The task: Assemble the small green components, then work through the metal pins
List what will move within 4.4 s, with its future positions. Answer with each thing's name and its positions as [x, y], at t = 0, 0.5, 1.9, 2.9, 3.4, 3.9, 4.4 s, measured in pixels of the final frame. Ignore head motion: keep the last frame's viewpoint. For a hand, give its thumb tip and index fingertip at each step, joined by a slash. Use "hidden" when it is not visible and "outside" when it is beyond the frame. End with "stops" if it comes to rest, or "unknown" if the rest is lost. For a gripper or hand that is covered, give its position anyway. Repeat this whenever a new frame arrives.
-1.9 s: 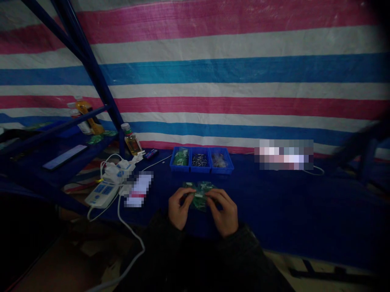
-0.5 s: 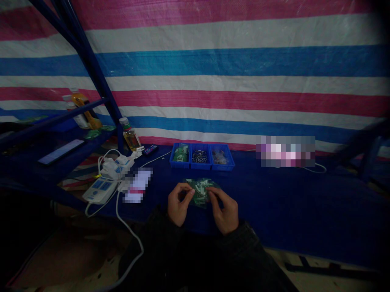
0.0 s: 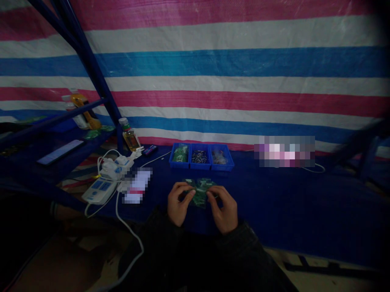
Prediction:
clear bag of green components: [200, 192] [184, 159] [180, 154] stops
clear bag of green components: hidden [207, 192] [215, 191] [202, 189] stops
left hand: [194, 192]/[195, 190] [181, 164]/[179, 162] [183, 165]/[188, 161] [195, 187]/[200, 186] [194, 185]/[199, 184] stops
right hand: [210, 194]/[207, 194] [209, 194]/[210, 188] [218, 191]/[220, 184] [210, 191]/[206, 186] [210, 190]/[213, 186] [209, 191]/[206, 191] [212, 192]/[206, 187]

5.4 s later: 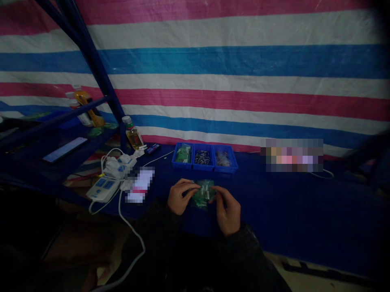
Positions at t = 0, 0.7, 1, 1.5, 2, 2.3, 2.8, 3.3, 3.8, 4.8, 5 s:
clear bag of green components: [205, 191] [203, 191] [203, 192] [203, 192] [203, 192] [203, 192] [202, 192] [202, 192] [204, 192] [184, 152] [186, 152]
left hand: [197, 190]/[201, 189] [194, 188]/[200, 188] [195, 188]/[198, 189] [194, 187]/[198, 188] [197, 189]/[197, 190] [195, 188]/[194, 189] [195, 188]/[199, 187] [194, 188]/[196, 188] [196, 189]/[199, 189] [183, 147]/[183, 143] [190, 149]/[189, 152]

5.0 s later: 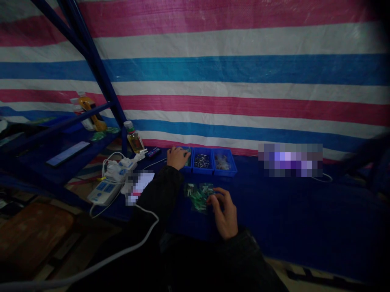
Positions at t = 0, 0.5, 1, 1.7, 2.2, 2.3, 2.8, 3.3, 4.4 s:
clear bag of green components: [191, 191] [191, 191] [191, 192] [200, 196] [198, 199] [198, 198] [200, 195] [201, 195] [206, 197]
left hand: [190, 152]/[188, 155] [196, 185]/[198, 180] [184, 194]/[192, 189] [198, 188]/[203, 186] [194, 188]/[199, 187] [193, 187]/[198, 187] [190, 188]/[190, 201] [211, 206]/[210, 220] [197, 195]/[203, 191]
right hand: [213, 197]/[213, 191] [213, 196]/[212, 192] [212, 196]/[212, 192] [210, 199]/[211, 192] [207, 202]/[200, 198] [206, 203]/[200, 199] [212, 197]/[210, 198] [217, 195]/[213, 201] [216, 196]/[212, 203]

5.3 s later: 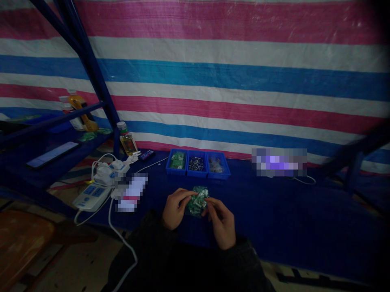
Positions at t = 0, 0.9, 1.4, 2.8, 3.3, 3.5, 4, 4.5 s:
left hand: [191, 196]/[199, 195] [191, 196]/[197, 196] [187, 192]/[188, 195] [191, 197]/[195, 194] [187, 192]/[188, 187] [192, 197]/[190, 188] [191, 196]/[190, 190] [188, 195]/[191, 192]
right hand: [209, 204]/[205, 201] [209, 203]/[207, 199] [204, 193]/[206, 191] [196, 209]/[190, 198] [205, 192]/[204, 193] [206, 192]/[208, 191] [202, 199]/[208, 187] [202, 200]/[202, 195]

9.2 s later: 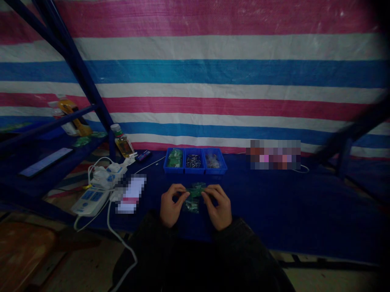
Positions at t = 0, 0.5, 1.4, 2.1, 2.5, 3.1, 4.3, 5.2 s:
clear bag of green components: [195, 192] [195, 194] [194, 190] [194, 193] [194, 193] [194, 193] [175, 156] [174, 158]
left hand: [188, 192]/[186, 190] [186, 192]/[190, 189] [186, 192]/[189, 190] [187, 192]/[189, 192] [186, 192]/[190, 191] [187, 192]/[186, 188] [180, 165]/[182, 166] [189, 189]/[195, 188]
right hand: [205, 193]/[202, 194] [207, 194]/[201, 188] [206, 194]/[200, 191] [204, 194]/[204, 190] [205, 194]/[200, 191] [204, 194]/[207, 187] [203, 198]/[197, 187] [203, 190]/[200, 191]

